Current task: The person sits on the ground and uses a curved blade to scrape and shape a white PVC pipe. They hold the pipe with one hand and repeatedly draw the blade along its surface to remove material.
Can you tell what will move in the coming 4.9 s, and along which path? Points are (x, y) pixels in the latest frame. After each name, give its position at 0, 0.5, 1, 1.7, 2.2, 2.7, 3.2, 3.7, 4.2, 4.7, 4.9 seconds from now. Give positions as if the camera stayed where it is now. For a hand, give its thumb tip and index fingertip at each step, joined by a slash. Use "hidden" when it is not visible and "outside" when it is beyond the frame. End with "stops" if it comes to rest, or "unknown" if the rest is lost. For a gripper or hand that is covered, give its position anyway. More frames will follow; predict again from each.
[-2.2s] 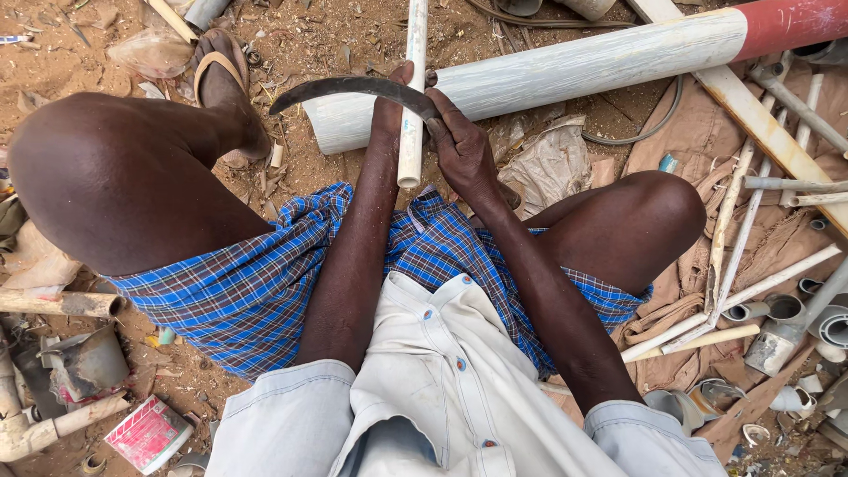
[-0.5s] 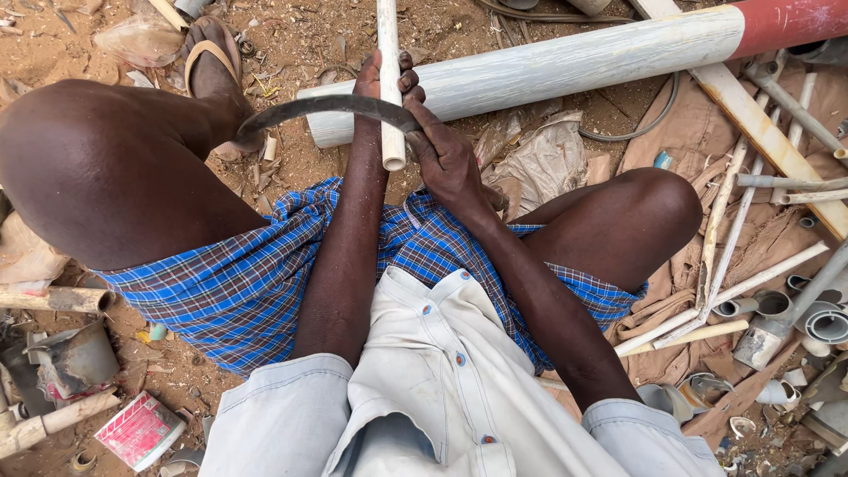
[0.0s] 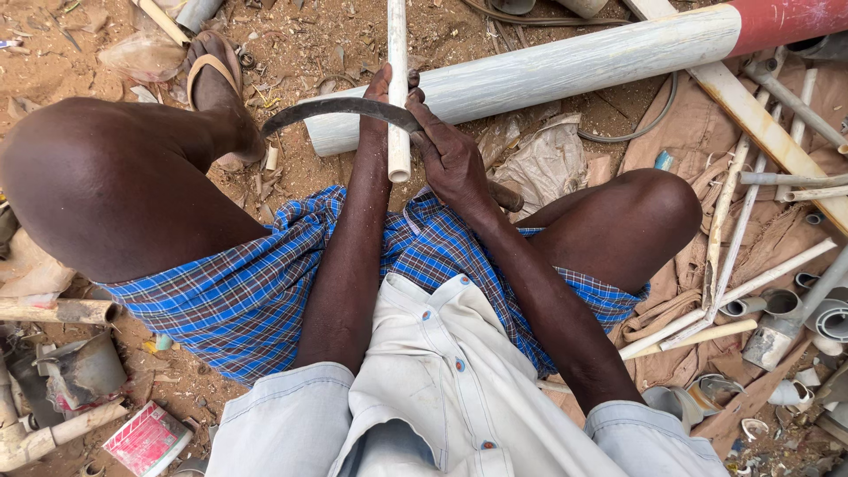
thin white PVC pipe: (398, 80) (389, 80) (396, 80) (409, 84) (406, 77) (410, 75) (410, 90) (417, 83) (416, 72) (406, 88) (412, 69)
curved sickle with wooden handle: (387, 113) (378, 140) (389, 110) (391, 123) (395, 98) (396, 97) (397, 122) (396, 110) (403, 90) (395, 119) (403, 89)
left hand: (377, 59)/(400, 67) (375, 56)/(398, 68) (384, 62)/(407, 76) (396, 67)/(414, 69) (391, 69)/(408, 71) (394, 74)/(410, 76) (397, 75)/(415, 78) (399, 70)/(415, 70) stops
right hand: (410, 141)/(407, 105) (406, 148)/(403, 113) (413, 137)/(411, 103) (416, 131)/(415, 101) (421, 124)/(418, 94) (419, 123)/(417, 92) (422, 131)/(418, 101) (422, 128)/(419, 96) (427, 121)/(427, 90) (420, 126)/(418, 96) (425, 122)/(424, 92)

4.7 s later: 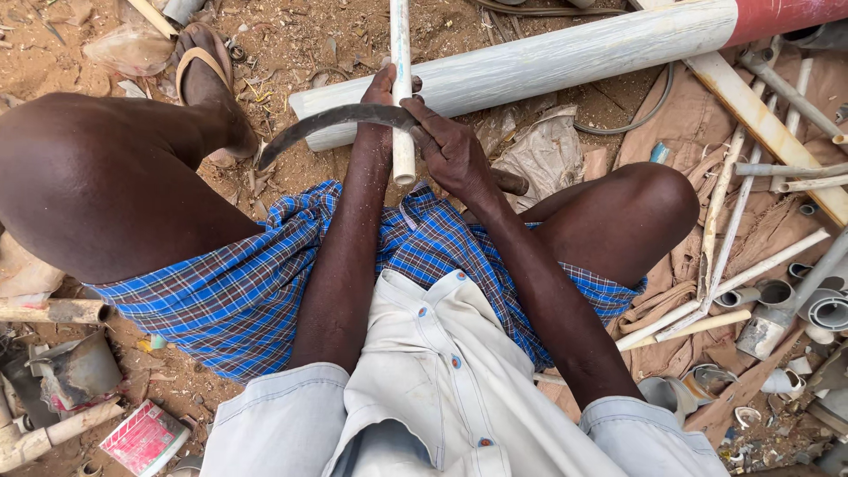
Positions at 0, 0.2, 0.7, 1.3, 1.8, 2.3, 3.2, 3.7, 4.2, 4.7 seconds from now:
thin white PVC pipe: (401, 82) (407, 63) (405, 73) (397, 69) (391, 83) (397, 79) (399, 77) (409, 90) (407, 57) (406, 71)
curved sickle with wooden handle: (390, 115) (398, 85) (392, 98) (397, 93) (388, 111) (392, 105) (394, 99) (396, 123) (405, 78) (401, 93)
right hand: (416, 122)/(413, 91) (421, 118)/(419, 87) (420, 120)/(417, 89) (426, 124)/(425, 95) (420, 124)/(420, 93) (418, 124)/(416, 94) (423, 117)/(420, 90) (424, 121)/(423, 93) (431, 111)/(431, 84) (427, 111)/(425, 85)

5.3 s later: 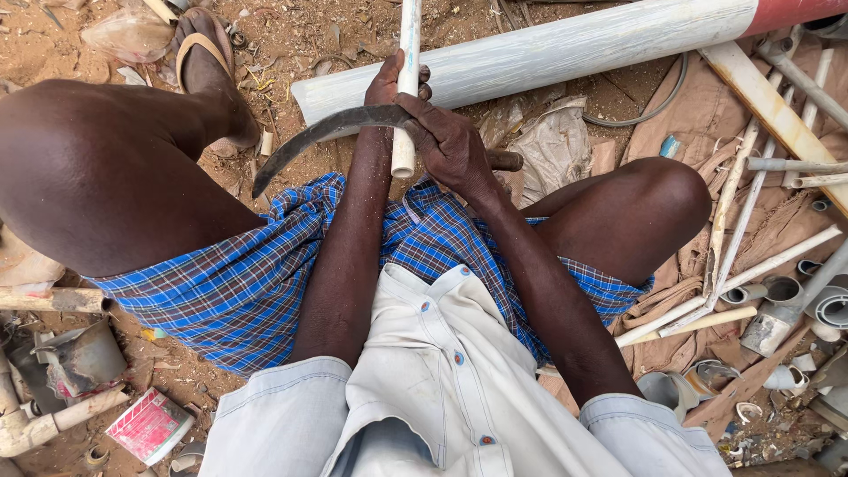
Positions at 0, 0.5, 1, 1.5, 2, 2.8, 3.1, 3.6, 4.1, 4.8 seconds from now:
thin white PVC pipe: (408, 80) (407, 66) (407, 56) (414, 52) (409, 70) (403, 62) (393, 79) (395, 69) (400, 66) (402, 82)
curved sickle with wooden handle: (384, 115) (389, 85) (398, 77) (394, 66) (384, 91) (390, 79) (375, 102) (381, 87) (389, 87) (380, 115)
left hand: (394, 55)/(411, 54) (386, 54)/(413, 54) (387, 53)/(410, 52) (394, 58)/(419, 57) (389, 63)/(417, 63) (382, 53)/(403, 55) stops
right hand: (411, 122)/(407, 93) (417, 107)/(417, 77) (421, 102)/(421, 71) (423, 99)/(423, 69) (414, 113)/(411, 85) (418, 115)/(417, 85) (410, 126)/(409, 96) (415, 118)/(415, 89) (418, 117)/(419, 89) (409, 134)/(408, 103)

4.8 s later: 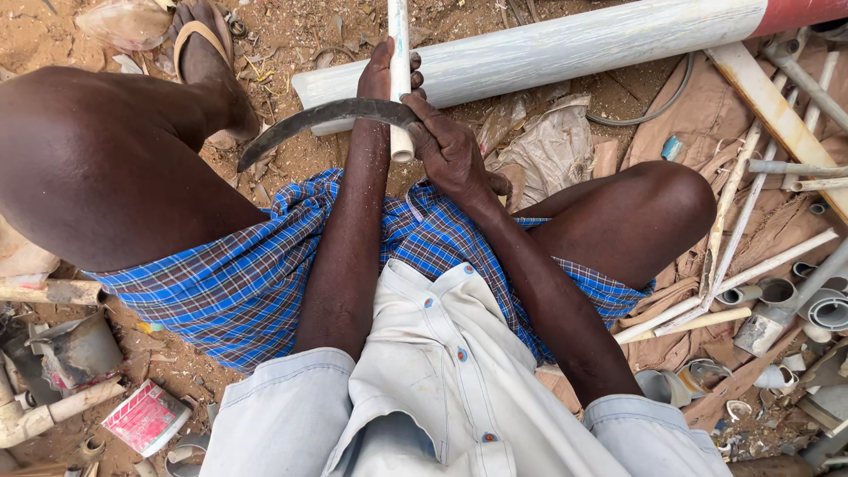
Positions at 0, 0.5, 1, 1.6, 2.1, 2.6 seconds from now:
curved sickle with wooden handle: (379, 110) (375, 100) (378, 89) (381, 89) (378, 107) (374, 120)

